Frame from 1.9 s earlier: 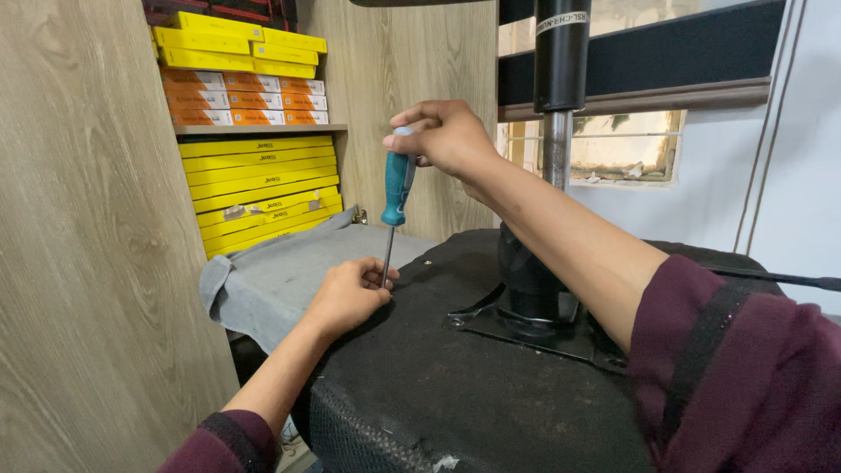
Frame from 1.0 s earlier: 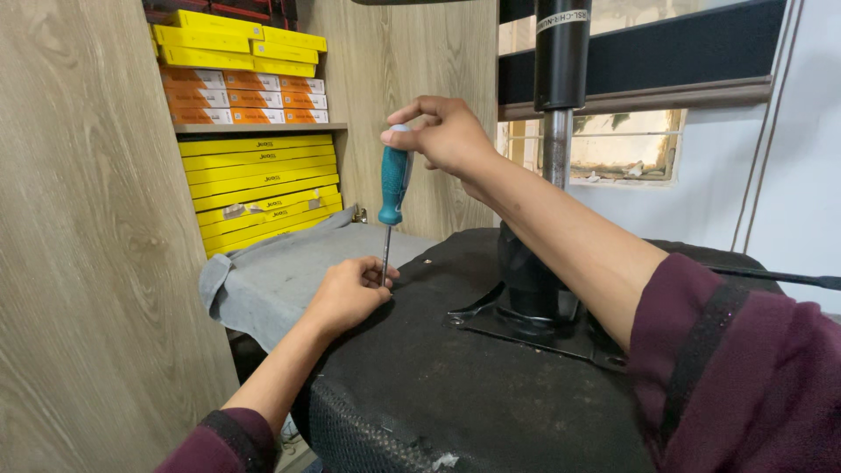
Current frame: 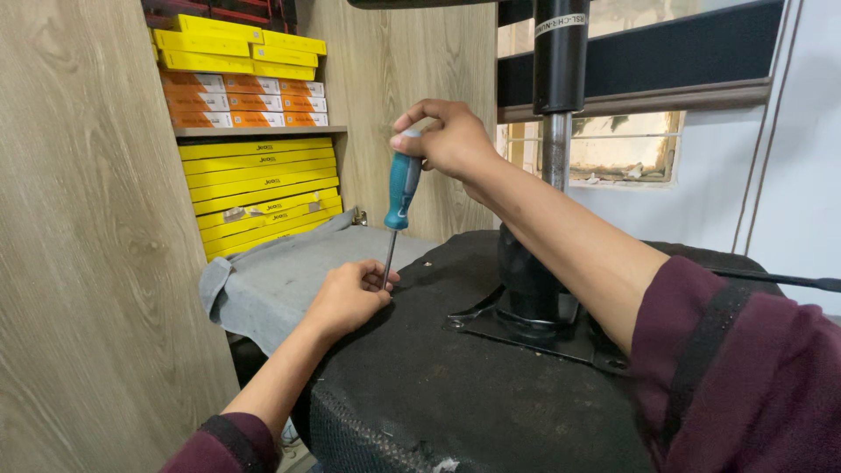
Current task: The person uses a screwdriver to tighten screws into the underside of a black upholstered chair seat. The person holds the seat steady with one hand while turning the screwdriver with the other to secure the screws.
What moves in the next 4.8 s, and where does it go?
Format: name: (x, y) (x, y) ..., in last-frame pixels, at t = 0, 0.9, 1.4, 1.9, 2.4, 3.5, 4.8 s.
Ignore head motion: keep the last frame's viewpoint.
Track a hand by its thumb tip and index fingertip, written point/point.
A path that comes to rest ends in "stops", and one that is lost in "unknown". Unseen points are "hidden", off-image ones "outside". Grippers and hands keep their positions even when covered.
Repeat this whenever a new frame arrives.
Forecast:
right hand: (398, 144)/(403, 134) (401, 144)/(401, 131) (398, 137)/(398, 127) (405, 140)/(388, 120) (404, 143)/(391, 125) (393, 148)/(396, 131) (406, 143)/(394, 125)

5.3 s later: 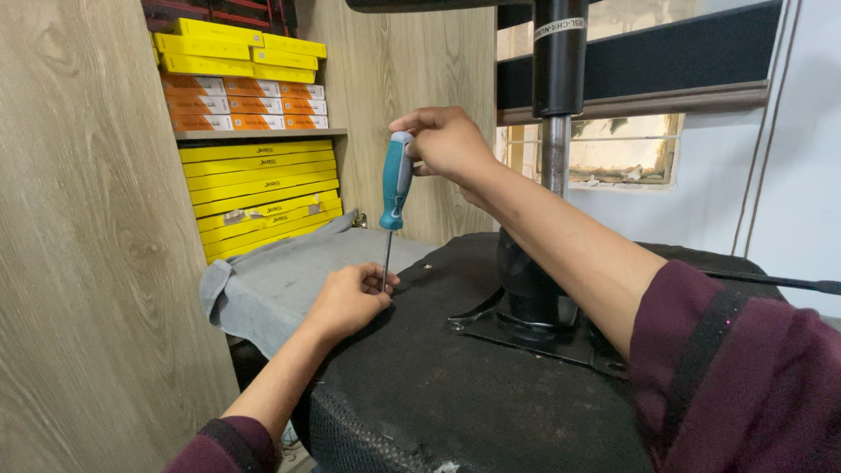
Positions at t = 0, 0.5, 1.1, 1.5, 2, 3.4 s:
right hand: (406, 145)/(391, 128) (396, 148)/(391, 131) (398, 153)/(402, 134) stops

